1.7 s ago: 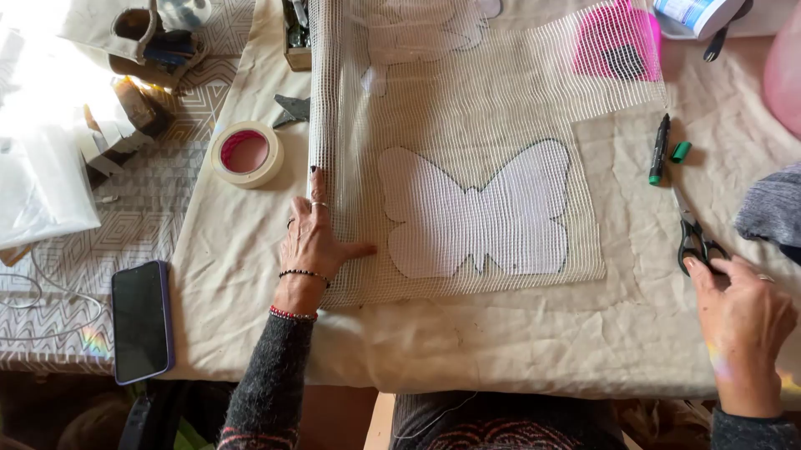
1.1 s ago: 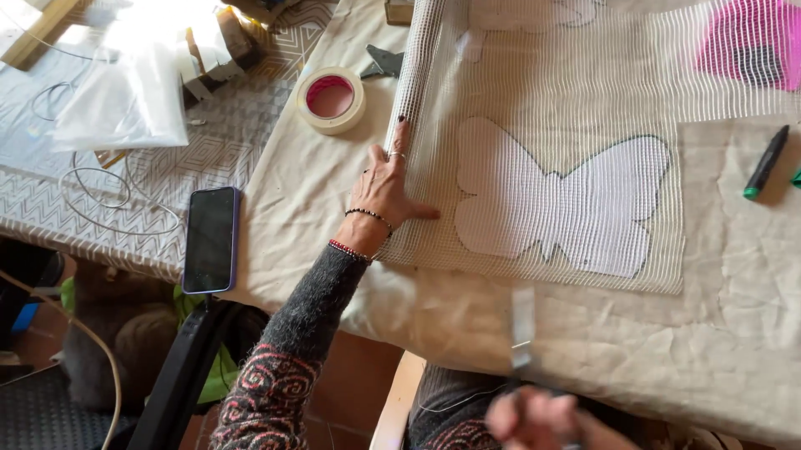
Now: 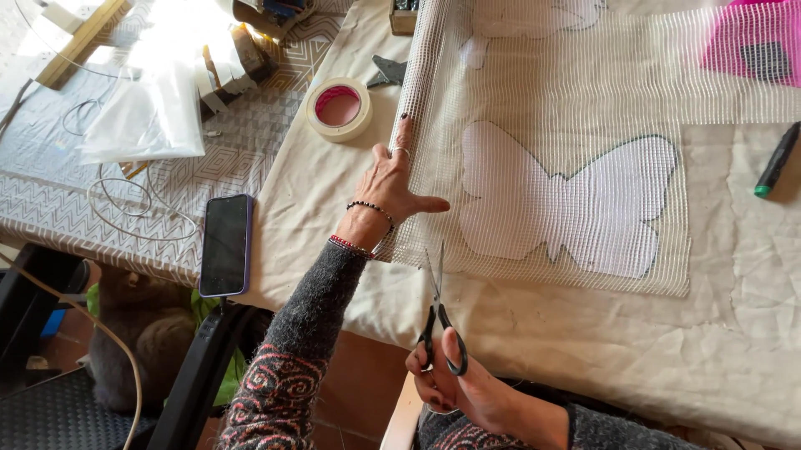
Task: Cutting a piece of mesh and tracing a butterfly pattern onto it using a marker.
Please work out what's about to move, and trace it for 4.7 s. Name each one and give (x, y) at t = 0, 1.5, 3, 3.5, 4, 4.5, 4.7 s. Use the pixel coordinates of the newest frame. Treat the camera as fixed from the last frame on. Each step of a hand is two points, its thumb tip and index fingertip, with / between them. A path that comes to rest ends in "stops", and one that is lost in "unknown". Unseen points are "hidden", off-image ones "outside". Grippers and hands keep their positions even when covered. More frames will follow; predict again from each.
black-handled scissors: (437, 306) (432, 291) (432, 264) (433, 259) (434, 250) (437, 242) (437, 240)
left hand: (444, 215)/(401, 116) (436, 185)/(398, 116) (430, 175)/(396, 116) stops
right hand: (458, 327)/(423, 362) (443, 313)/(421, 354) (437, 277)/(419, 317) (434, 267)/(422, 304) (436, 269)/(429, 300) (436, 255)/(431, 287) (440, 257)/(432, 290)

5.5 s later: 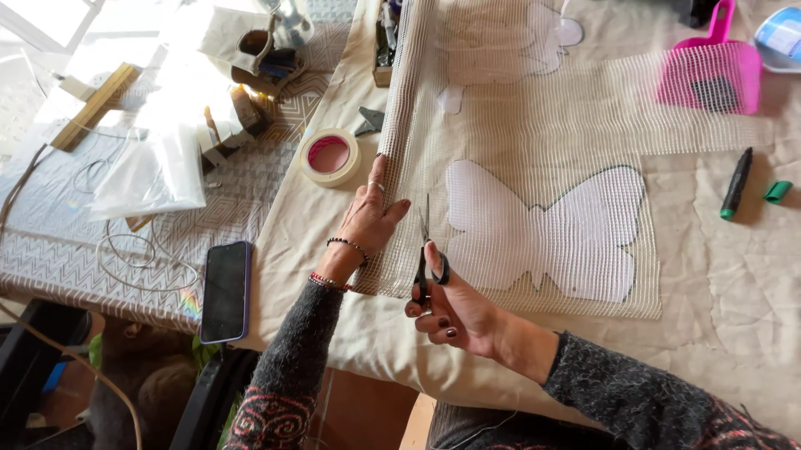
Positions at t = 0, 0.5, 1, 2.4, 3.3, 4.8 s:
black-handled scissors: (427, 247) (427, 237) (426, 225) (431, 194) (430, 186) (665, 151)
right hand: (438, 241)/(422, 294) (430, 241)/(421, 283) (425, 227)/(421, 269) (427, 190)/(434, 226) (426, 177)/(434, 216) (647, 181)/(623, 190)

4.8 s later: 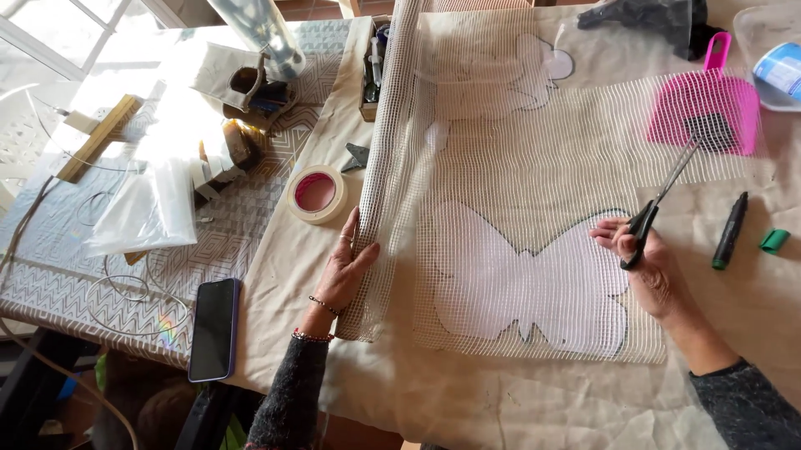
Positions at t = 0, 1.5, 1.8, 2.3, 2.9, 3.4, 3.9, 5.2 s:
black-handled scissors: (652, 207) (710, 193) (713, 188) (693, 196) (696, 208) (692, 210) (675, 208) (617, 154)
partly unrolled roll of white mesh: (498, 184) (505, 176) (506, 172) (503, 181) (497, 203) (496, 190) (505, 194) (499, 182)
left hand: (375, 248)/(354, 208) (409, 255)/(403, 218) (448, 264)/(428, 224) (452, 269)/(433, 223) (452, 269)/(440, 226) (458, 284)/(447, 226) (451, 292)/(453, 236) (423, 227)/(424, 209)
right hand: (632, 240)/(611, 243) (768, 212)/(788, 173) (770, 212)/(784, 172) (748, 217)/(779, 188) (751, 224)/(771, 207) (743, 225)/(772, 202) (723, 221)/(750, 198) (612, 193)/(636, 183)

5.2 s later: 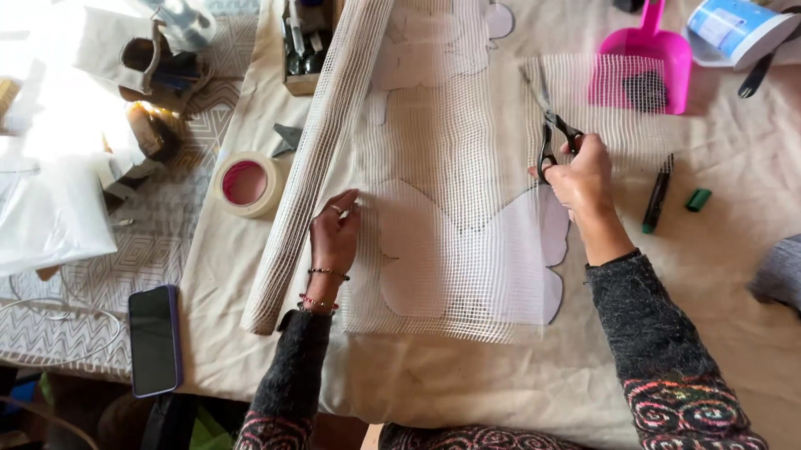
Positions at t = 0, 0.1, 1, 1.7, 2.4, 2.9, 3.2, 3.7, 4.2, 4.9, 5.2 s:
black-handled scissors: (549, 120) (556, 119) (601, 139) (580, 138) (563, 148) (556, 151) (611, 158) (635, 170) (603, 174) (599, 169) (595, 168)
partly unrolled roll of white mesh: (432, 156) (432, 158) (447, 170) (446, 165) (442, 167) (433, 164) (437, 168) (427, 170) stops
left hand: (355, 210)/(355, 190) (358, 210)/(357, 191) (371, 218)/(352, 184) (387, 232)/(400, 207) (486, 242)/(415, 202) (520, 254)/(532, 233) (542, 278)/(559, 228) stops
right hand: (545, 162)/(567, 151) (551, 160)/(573, 147) (575, 174)/(607, 149) (571, 175)/(603, 150) (567, 177)/(595, 157) (561, 181)/(590, 159) (608, 182)/(644, 160) (677, 166)/(713, 153) (646, 169)/(676, 171) (642, 157)/(673, 165) (634, 156)/(671, 164)

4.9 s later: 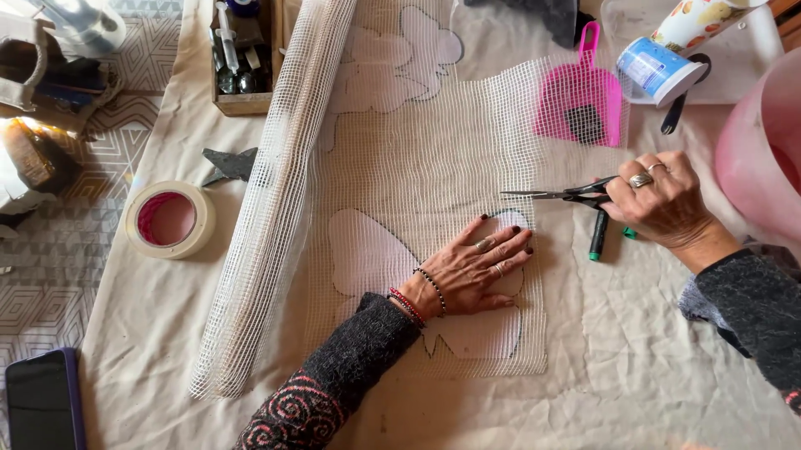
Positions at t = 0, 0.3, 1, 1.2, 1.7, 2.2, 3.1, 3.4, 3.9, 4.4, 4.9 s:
black-handled scissors: (562, 195) (559, 195) (544, 193) (535, 194) (529, 195) (513, 195) (482, 194) (477, 195) (458, 196) (455, 196) (447, 197)
left hand: (513, 303)/(528, 248) (513, 303)/(528, 249) (514, 307)/(530, 247) (514, 308)/(529, 248) (512, 308)/(531, 249) (512, 308)/(529, 248) (510, 306)/(530, 251) (510, 306)/(530, 252) (510, 307)/(533, 255) (511, 306)/(538, 264) (512, 306)/(538, 264)
right hand: (602, 186)/(630, 195) (594, 184)/(628, 194) (574, 183)/(607, 188) (562, 184)/(594, 187) (552, 185)/(588, 195) (542, 180)/(567, 190) (501, 183)/(534, 181) (495, 184)/(532, 188) (478, 184)/(511, 181) (470, 189)/(508, 185) (464, 191)/(498, 186)

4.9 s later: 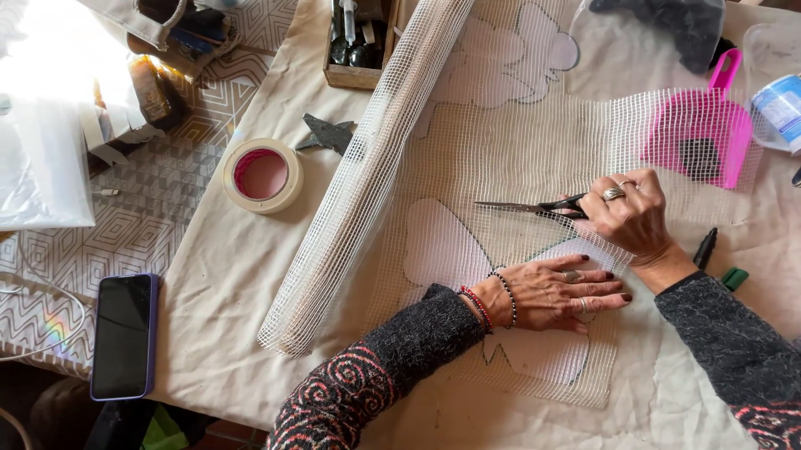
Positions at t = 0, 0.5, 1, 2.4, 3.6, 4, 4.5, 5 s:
black-handled scissors: (538, 209) (524, 209) (513, 206) (486, 196) (453, 184) (450, 186) (507, 167) (688, 271)
partly unrolled roll of white mesh: (478, 183) (480, 181) (480, 178) (477, 172) (466, 162) (466, 158) (473, 150) (497, 163)
left hand: (588, 335)/(628, 298) (586, 335)/(626, 299) (583, 337)/(624, 301) (584, 335)/(622, 301) (581, 335)/(621, 298) (581, 334)/(621, 296) (586, 339)/(627, 304) (421, 159)/(407, 122)
right hand: (559, 206)/(598, 208) (550, 207)/(585, 212) (542, 204)/(571, 211) (518, 191)/(541, 199) (481, 174)/(505, 176) (481, 176)/(501, 180) (540, 169)/(558, 169) (636, 275)/(646, 276)

